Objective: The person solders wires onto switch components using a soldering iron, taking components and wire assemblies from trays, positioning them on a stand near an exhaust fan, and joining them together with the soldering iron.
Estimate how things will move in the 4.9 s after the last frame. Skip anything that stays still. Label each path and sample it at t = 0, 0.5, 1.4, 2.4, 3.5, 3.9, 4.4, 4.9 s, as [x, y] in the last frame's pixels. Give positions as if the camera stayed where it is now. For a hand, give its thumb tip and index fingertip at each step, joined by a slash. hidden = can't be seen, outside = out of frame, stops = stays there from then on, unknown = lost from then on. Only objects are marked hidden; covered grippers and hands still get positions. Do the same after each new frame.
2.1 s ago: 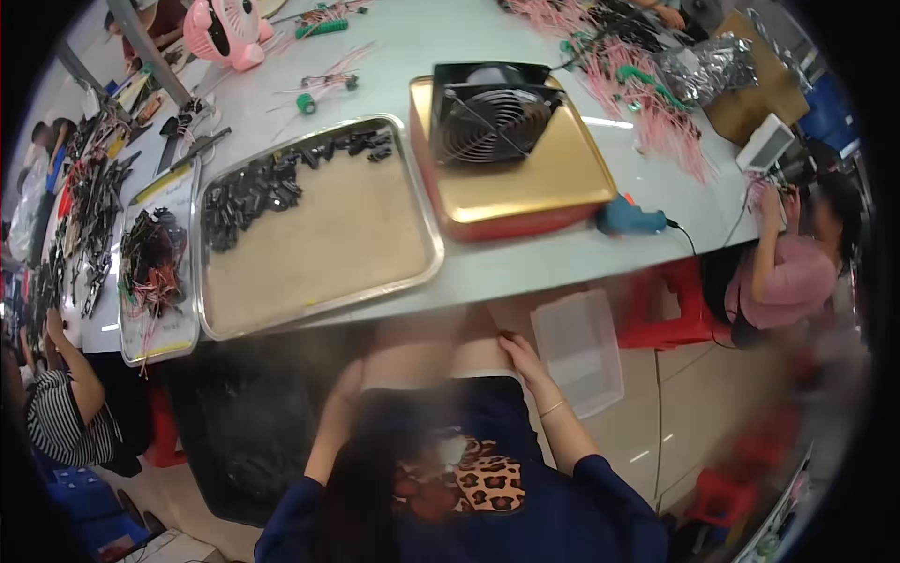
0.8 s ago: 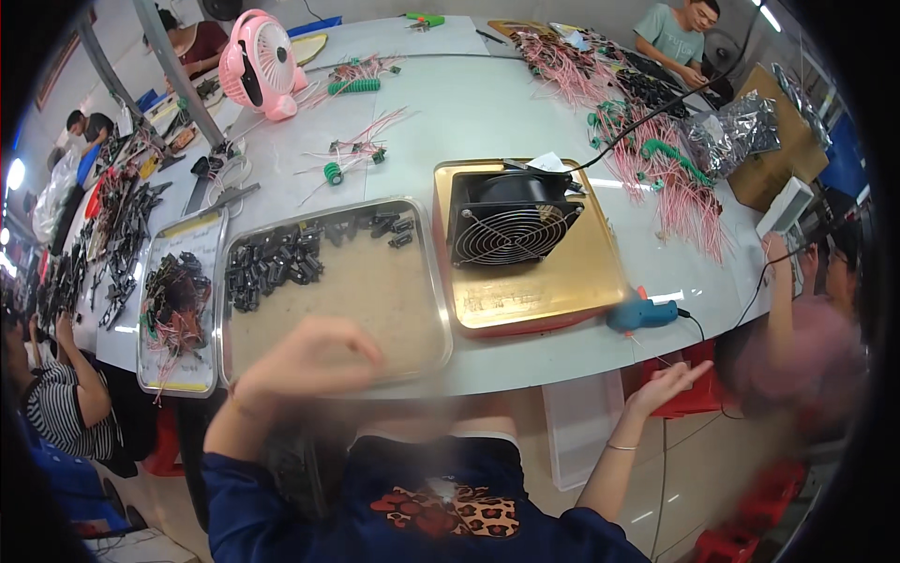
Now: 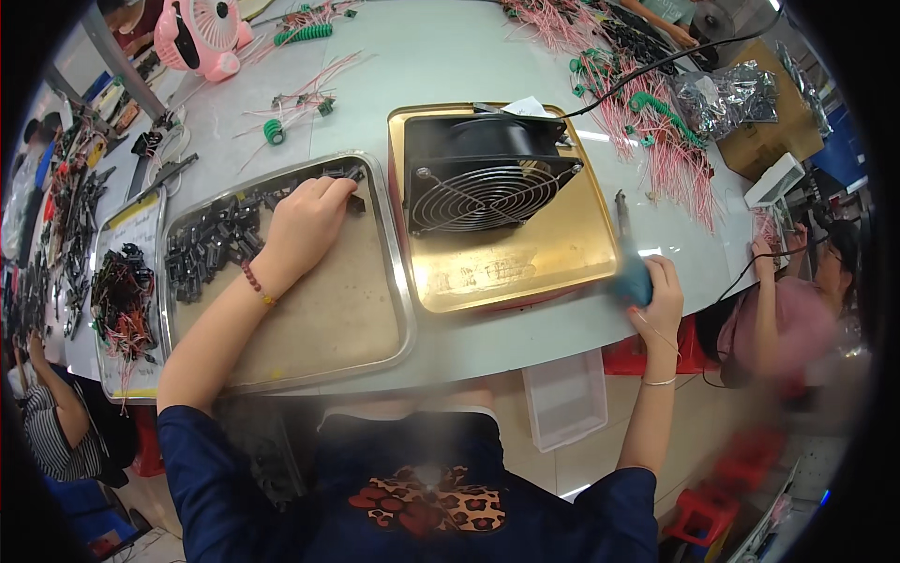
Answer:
teal soldering gun: [631, 276] [670, 384] [650, 392] [639, 415] [644, 414] [639, 415] [642, 413] [636, 423]
black plastic switch component: [354, 204] [363, 226] [467, 275] [450, 279] stops
black plastic switch component: hidden hidden hidden [331, 189] [515, 269] [511, 269] stops
left hand: [345, 201]/[347, 192] [350, 227]/[361, 213] [449, 290]/[451, 274] [330, 202]/[319, 190] [491, 282]/[492, 279] [490, 285]/[496, 279] [272, 139]/[261, 126] [282, 128]/[269, 124]
right hand: [635, 293]/[646, 264] [638, 400]/[658, 359] [614, 427]/[630, 382] [609, 426]/[630, 383] [602, 434]/[624, 395] [601, 432]/[622, 390] [611, 415]/[629, 384] [607, 422]/[626, 391]

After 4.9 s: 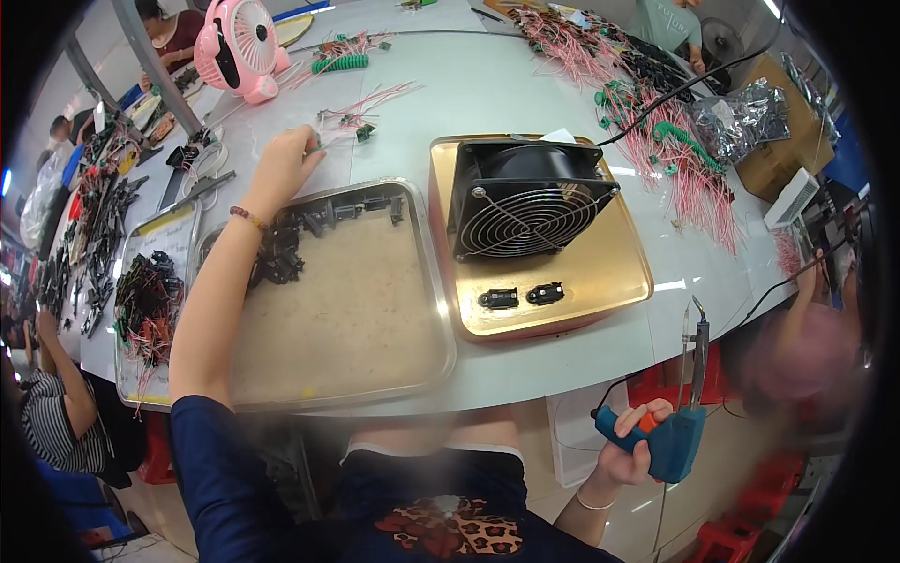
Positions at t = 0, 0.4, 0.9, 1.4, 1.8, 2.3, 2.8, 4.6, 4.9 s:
teal soldering gun: [675, 435] [671, 441] [665, 437] [656, 435] [659, 442] [656, 445] [620, 448] [565, 441] [564, 441]
small circuit board with wires: [332, 135] [382, 226] [371, 364] [360, 374] [369, 310] [405, 307] [449, 296] [444, 287] [446, 287]
left hand: [320, 153]/[307, 147] [311, 256]/[295, 248] [373, 374]/[377, 344] [376, 404]/[374, 380] [377, 326]/[353, 312] [421, 322]/[427, 315] [452, 316]/[455, 312] [468, 295]/[452, 297] [468, 295]/[452, 298]
right hand: [640, 443]/[658, 413] [633, 452]/[654, 416] [623, 454]/[645, 413] [617, 448]/[639, 412] [618, 456]/[639, 418] [618, 461]/[636, 421] [582, 466]/[590, 423] [521, 458]/[539, 430] [517, 459]/[535, 431]

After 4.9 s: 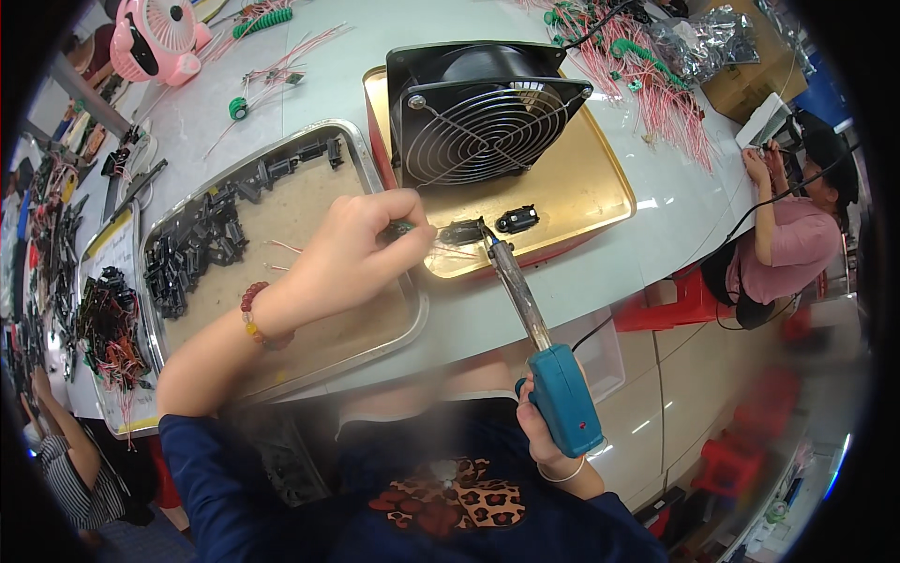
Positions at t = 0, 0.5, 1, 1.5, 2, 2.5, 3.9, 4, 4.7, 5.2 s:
teal soldering gun: [558, 383] [554, 384] [570, 392] [576, 396] [582, 400] [583, 398] [589, 381] [590, 381] [598, 381] [582, 376]
small circuit board with wires: [398, 231] [397, 230] [400, 231] [397, 225] [403, 236] hidden [391, 248] stops
left hand: [425, 237]/[407, 242] [425, 236]/[408, 242] [425, 237]/[407, 243] [425, 230]/[411, 234] [425, 241]/[413, 233] [415, 243]/[422, 232] [430, 250]/[416, 247] [428, 247]/[416, 244] [429, 234]/[422, 230] [418, 242]/[411, 236]
right hand: [512, 409]/[526, 376] [509, 409]/[520, 369] [520, 411]/[527, 387] [531, 413]/[533, 382] [539, 417]/[541, 375] [542, 413]/[542, 376] [546, 404]/[546, 362] [546, 404]/[545, 362] [552, 410]/[556, 362] [537, 400]/[540, 375]

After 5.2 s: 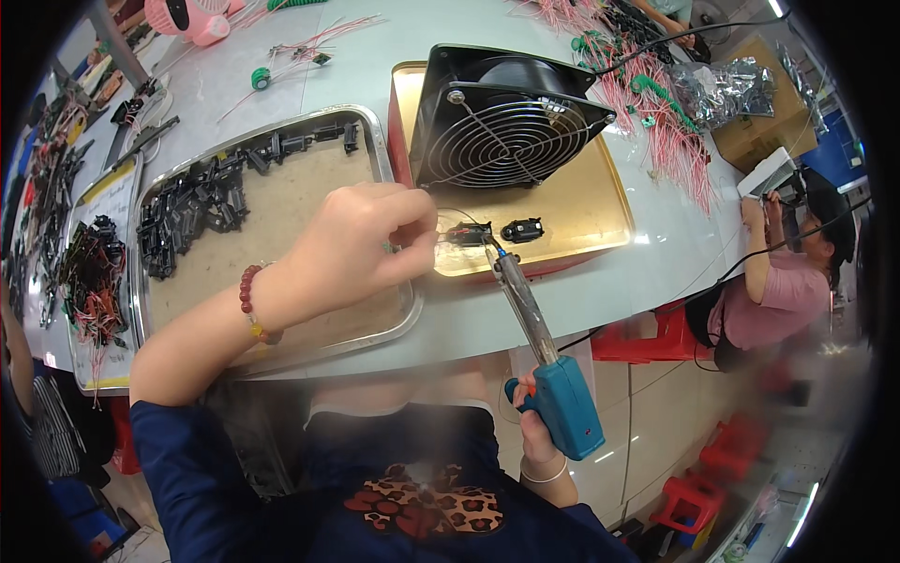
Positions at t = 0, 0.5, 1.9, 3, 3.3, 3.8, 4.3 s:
teal soldering gun: [564, 394] [565, 388] [579, 394] [592, 400] [612, 392] [607, 381] [612, 397]
black plastic switch component: [470, 234] [470, 234] [470, 234] [452, 231] [145, 136] hidden hidden
small circuit board with wires: [394, 246] [400, 244] hidden [401, 205] [66, 146] [82, 258] hidden
left hand: [425, 237]/[419, 230] [424, 240]/[409, 235] [427, 240]/[418, 230] [385, 230]/[373, 210] [56, 189]/[61, 142] [58, 262]/[58, 246] [250, 216]/[247, 194]
right hand: [516, 412]/[522, 388] [515, 404]/[519, 393] [525, 416]/[533, 384] [544, 423]/[558, 372] [571, 414]/[585, 361] [570, 402]/[578, 353] [570, 416]/[584, 365]

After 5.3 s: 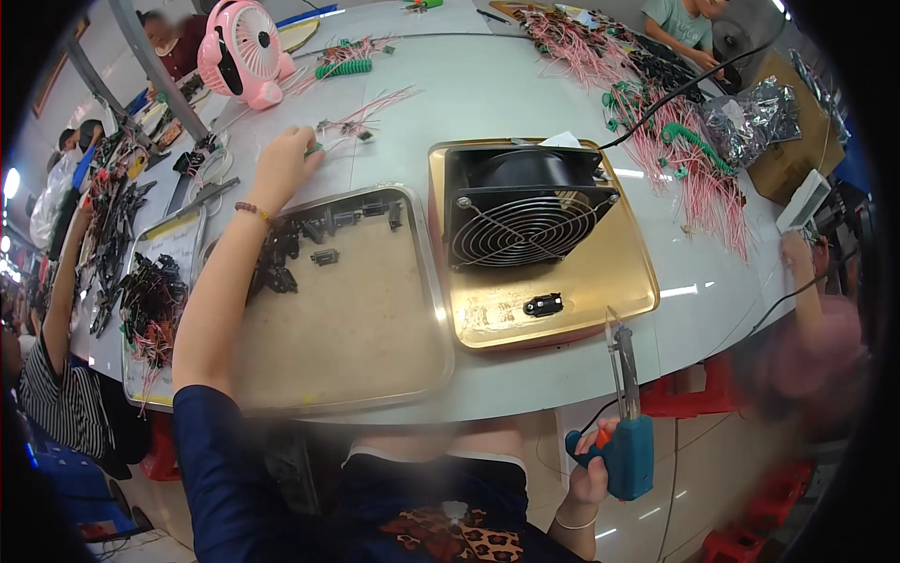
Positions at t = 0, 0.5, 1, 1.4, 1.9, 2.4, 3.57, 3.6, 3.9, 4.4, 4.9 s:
teal soldering gun: [630, 448] [625, 450] [620, 452] [623, 452] [625, 452] [628, 450] [625, 453] [625, 453] [621, 450] [602, 446] [601, 445]
small circuit board with wires: [335, 135] [353, 241] [369, 351] [362, 342] [356, 363] [346, 385] [477, 307] [477, 305] [486, 301] hidden hidden
left hand: [322, 151]/[307, 141] [300, 286]/[281, 273] [370, 382]/[365, 356] [350, 358]/[361, 344] [359, 377]/[347, 369] [340, 398]/[334, 385] [485, 330]/[477, 320] [488, 327]/[478, 319] [506, 306]/[491, 300] [511, 299]/[495, 295] [511, 300]/[495, 296]
right hand: [588, 463]/[608, 422] [583, 465]/[603, 422] [576, 468]/[596, 424] [581, 467]/[598, 423] [585, 467]/[600, 422] [588, 465]/[602, 422] [588, 469]/[600, 426] [587, 469]/[599, 426] [585, 462]/[599, 422] [555, 458]/[565, 445] [552, 458]/[565, 447]

